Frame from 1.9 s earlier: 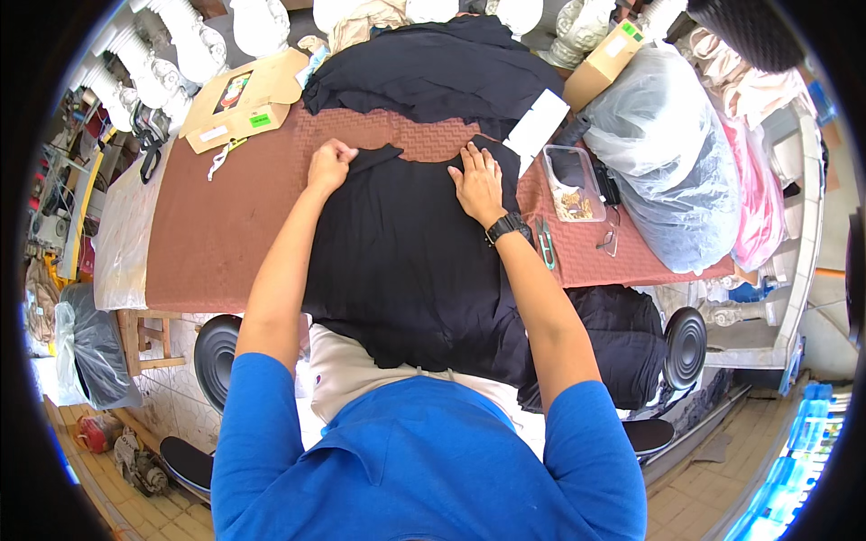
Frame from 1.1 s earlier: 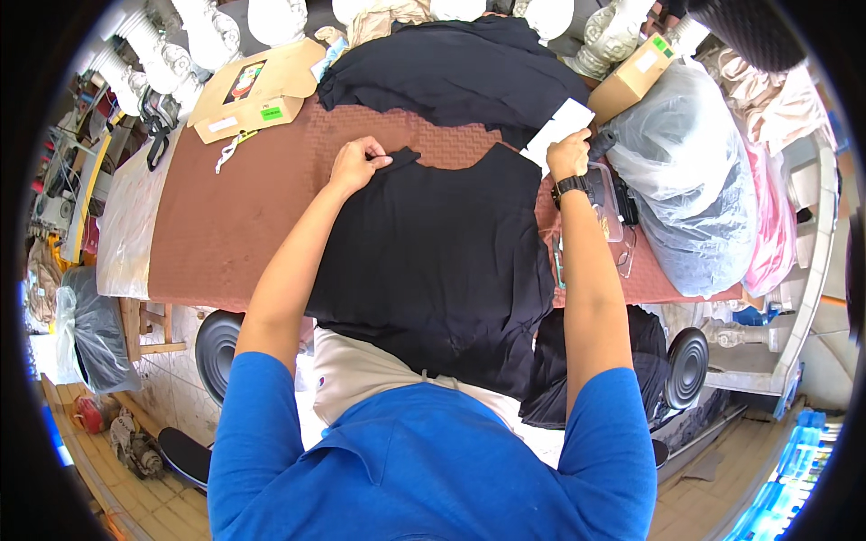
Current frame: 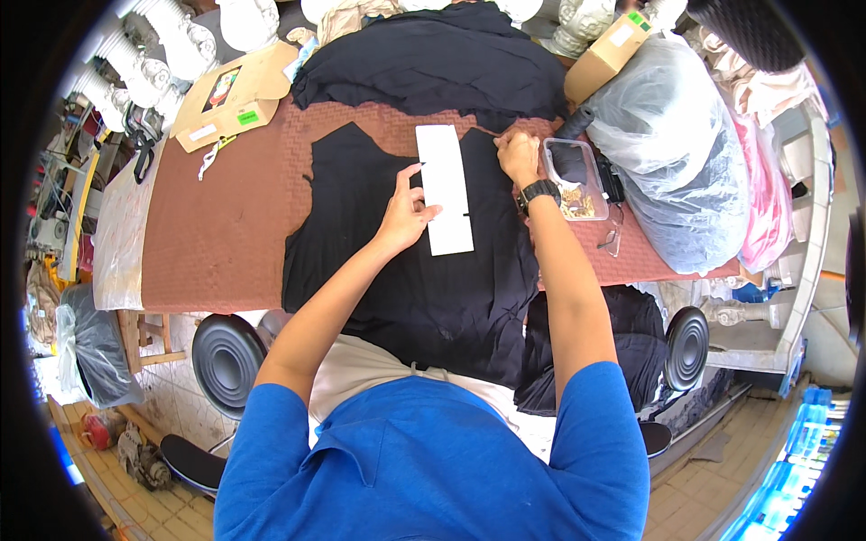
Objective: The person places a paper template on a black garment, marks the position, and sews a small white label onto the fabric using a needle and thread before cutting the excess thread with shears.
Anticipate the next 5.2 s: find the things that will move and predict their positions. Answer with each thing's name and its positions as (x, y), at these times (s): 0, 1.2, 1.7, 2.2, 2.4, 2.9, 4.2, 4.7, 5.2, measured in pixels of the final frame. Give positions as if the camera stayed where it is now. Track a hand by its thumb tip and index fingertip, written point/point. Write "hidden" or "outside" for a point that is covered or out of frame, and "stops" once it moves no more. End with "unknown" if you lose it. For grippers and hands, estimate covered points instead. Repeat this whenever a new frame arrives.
white notched paper template: (444, 189) (459, 183) stops
left hand: (438, 207)/(418, 170) (451, 196)/(448, 163) (450, 206)/(440, 176) (453, 238)/(448, 206) (450, 234)/(445, 204) (443, 230)/(441, 203) unknown
right hand: (495, 139)/(504, 139) (476, 147)/(479, 128) stops

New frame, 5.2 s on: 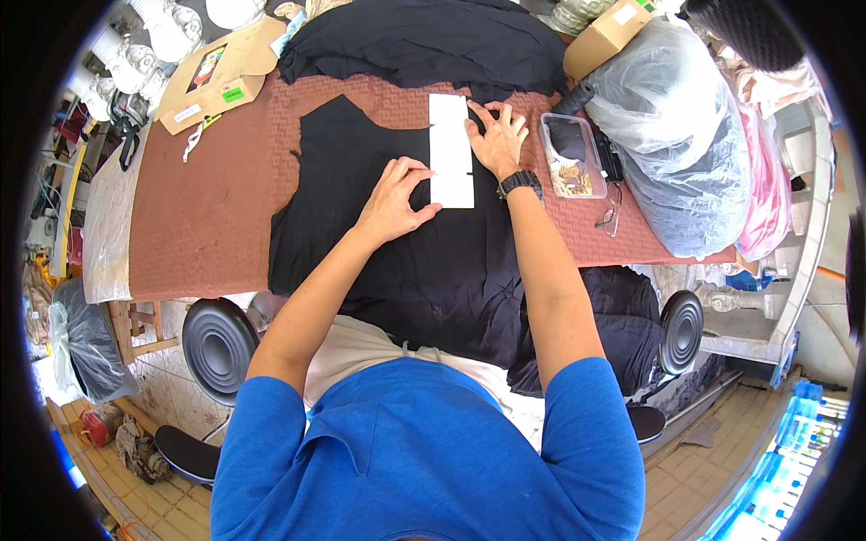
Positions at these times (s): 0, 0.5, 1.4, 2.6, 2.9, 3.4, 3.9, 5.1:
left hand: (437, 205)/(433, 175) (436, 204)/(432, 175) (434, 204)/(433, 176) (433, 206)/(444, 175) (444, 201)/(449, 179) (453, 191)/(457, 171) stops
right hand: (470, 123)/(473, 105) (471, 124)/(473, 105) (465, 124)/(471, 104) (465, 125)/(472, 105) (466, 124)/(472, 105) (470, 121)/(479, 101) (568, 175)/(567, 177) (529, 169)/(524, 162)

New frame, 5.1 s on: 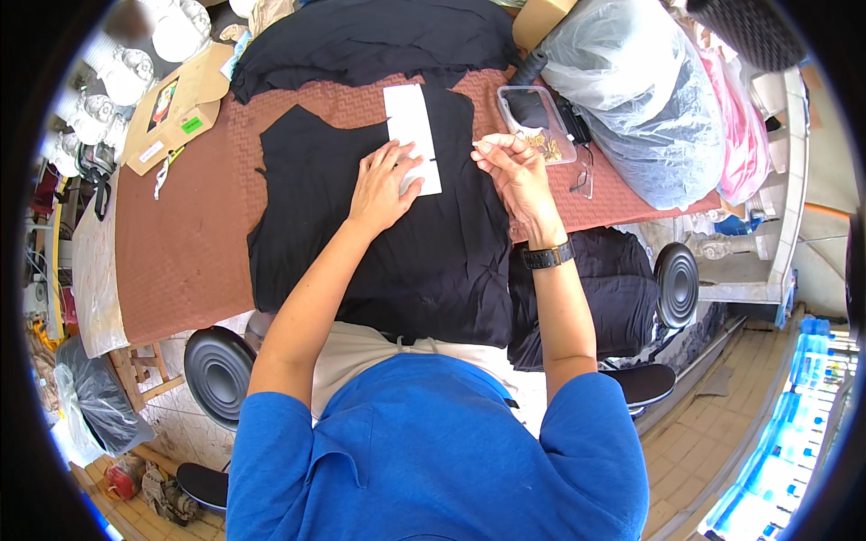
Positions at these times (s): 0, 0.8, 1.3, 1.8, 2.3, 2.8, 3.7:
small white label: (476, 143) (464, 140) (433, 159) stops
right hand: (491, 144)/(485, 139) (476, 145)/(477, 134) (443, 155)/(439, 150) (445, 153)/(448, 144) (443, 152)/(446, 141) (445, 153)/(450, 141) (526, 135)/(530, 136)

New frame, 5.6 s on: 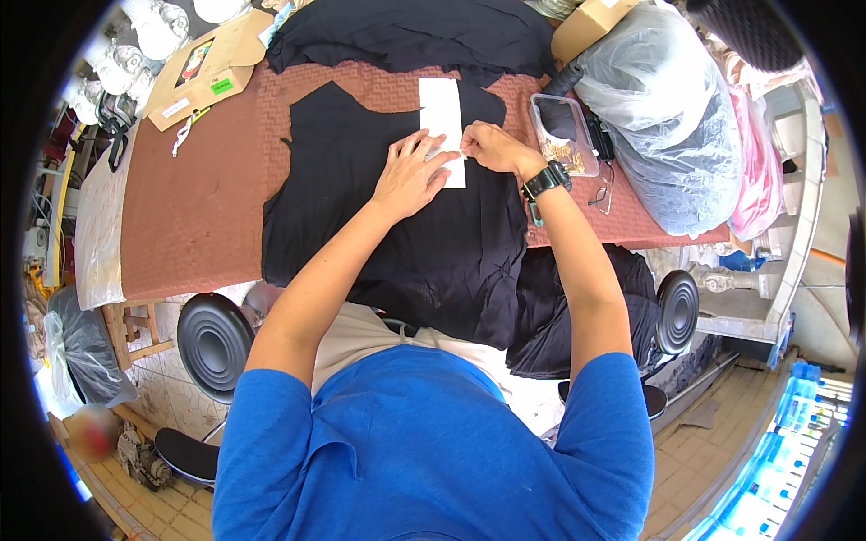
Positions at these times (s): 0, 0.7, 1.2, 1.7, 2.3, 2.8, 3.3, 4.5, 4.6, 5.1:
white notched paper template: hidden (441, 130) (442, 130) (441, 130) (440, 130) (442, 130) (456, 94) (546, 49) stops
right hand: (470, 148)/(466, 146) (468, 148)/(467, 146) (469, 148)/(466, 143) (481, 155)/(476, 139) (481, 164)/(475, 142) (481, 172)/(473, 151) (474, 173)/(469, 154) (451, 212)/(460, 181) (446, 216)/(457, 178) (476, 214)/(480, 186)

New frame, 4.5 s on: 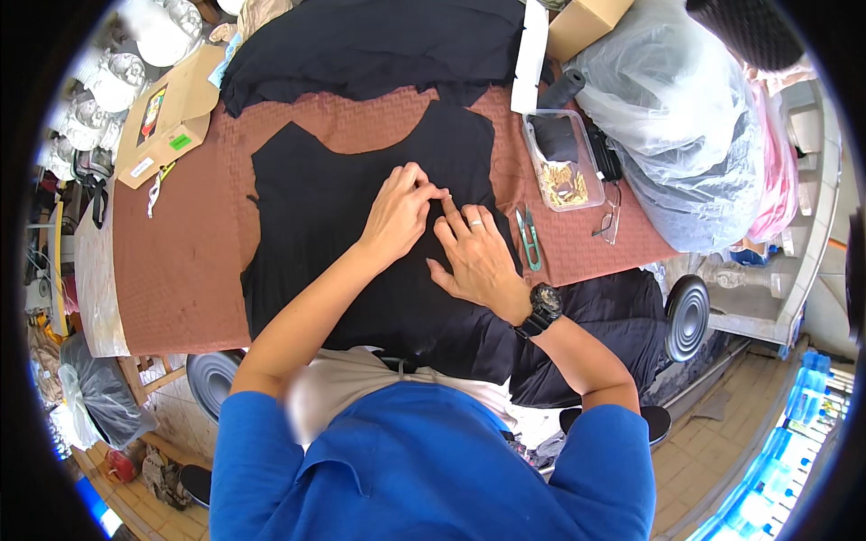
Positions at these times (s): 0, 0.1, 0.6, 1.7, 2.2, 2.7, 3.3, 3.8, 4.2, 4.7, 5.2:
small white label: (444, 192) (445, 194) hidden hidden hidden (442, 214) stops
needle with black thread: hidden hidden hidden (601, 128) (552, 133) (438, 293) (424, 280) (429, 283) (473, 298) (354, 335) (355, 333)
left hand: (427, 201)/(440, 195) (424, 198)/(442, 192) (447, 219)/(451, 195) (450, 214)/(454, 192) (539, 184)/(546, 131) (429, 279)/(436, 279) (417, 275)/(421, 274) (401, 290)/(402, 288) (377, 327)/(373, 327) (354, 320)/(346, 322) (354, 312)/(349, 314)
right hand: (436, 260)/(444, 226) (431, 267)/(439, 225) (462, 269)/(464, 240) (603, 126)/(607, 130) (584, 128)/(579, 115) (538, 295)/(538, 258) (425, 293)/(419, 276) (464, 283)/(469, 282) (566, 270)/(578, 279) (668, 269)/(650, 272) (711, 295)/(698, 295)

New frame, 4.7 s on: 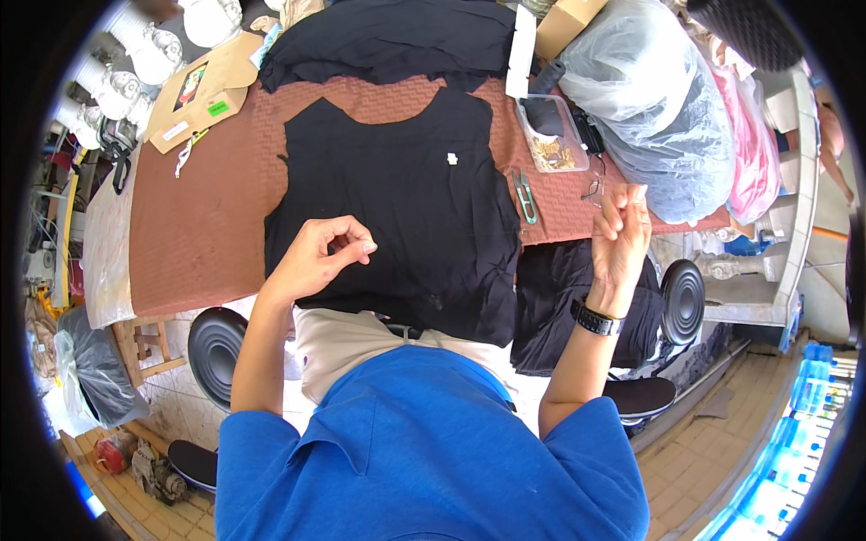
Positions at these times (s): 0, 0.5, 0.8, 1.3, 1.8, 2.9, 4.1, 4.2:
black sleeveless garment: (399, 219) (399, 219) (399, 219) (412, 227) (401, 114) (393, 228) stops
small white label: (452, 158) (452, 158) (452, 158) (452, 158) outside (411, 192) (398, 194) (397, 195)
needle with black thread: (375, 249) (374, 251) (424, 209) (479, 166) outside (470, 158) hidden hidden
left hand: (373, 246)/(365, 251) (372, 248)/(367, 252) (398, 149)/(395, 137) (420, 148)/(405, 127) outside (400, 195)/(409, 166) (400, 193)/(384, 149) (400, 193)/(383, 149)
right hand: (645, 193)/(630, 197) (690, 221)/(679, 223) (571, 175)/(571, 165) (484, 165)/(487, 164) outside (484, 162)/(481, 159) (427, 209)/(417, 183) (427, 209)/(416, 182)

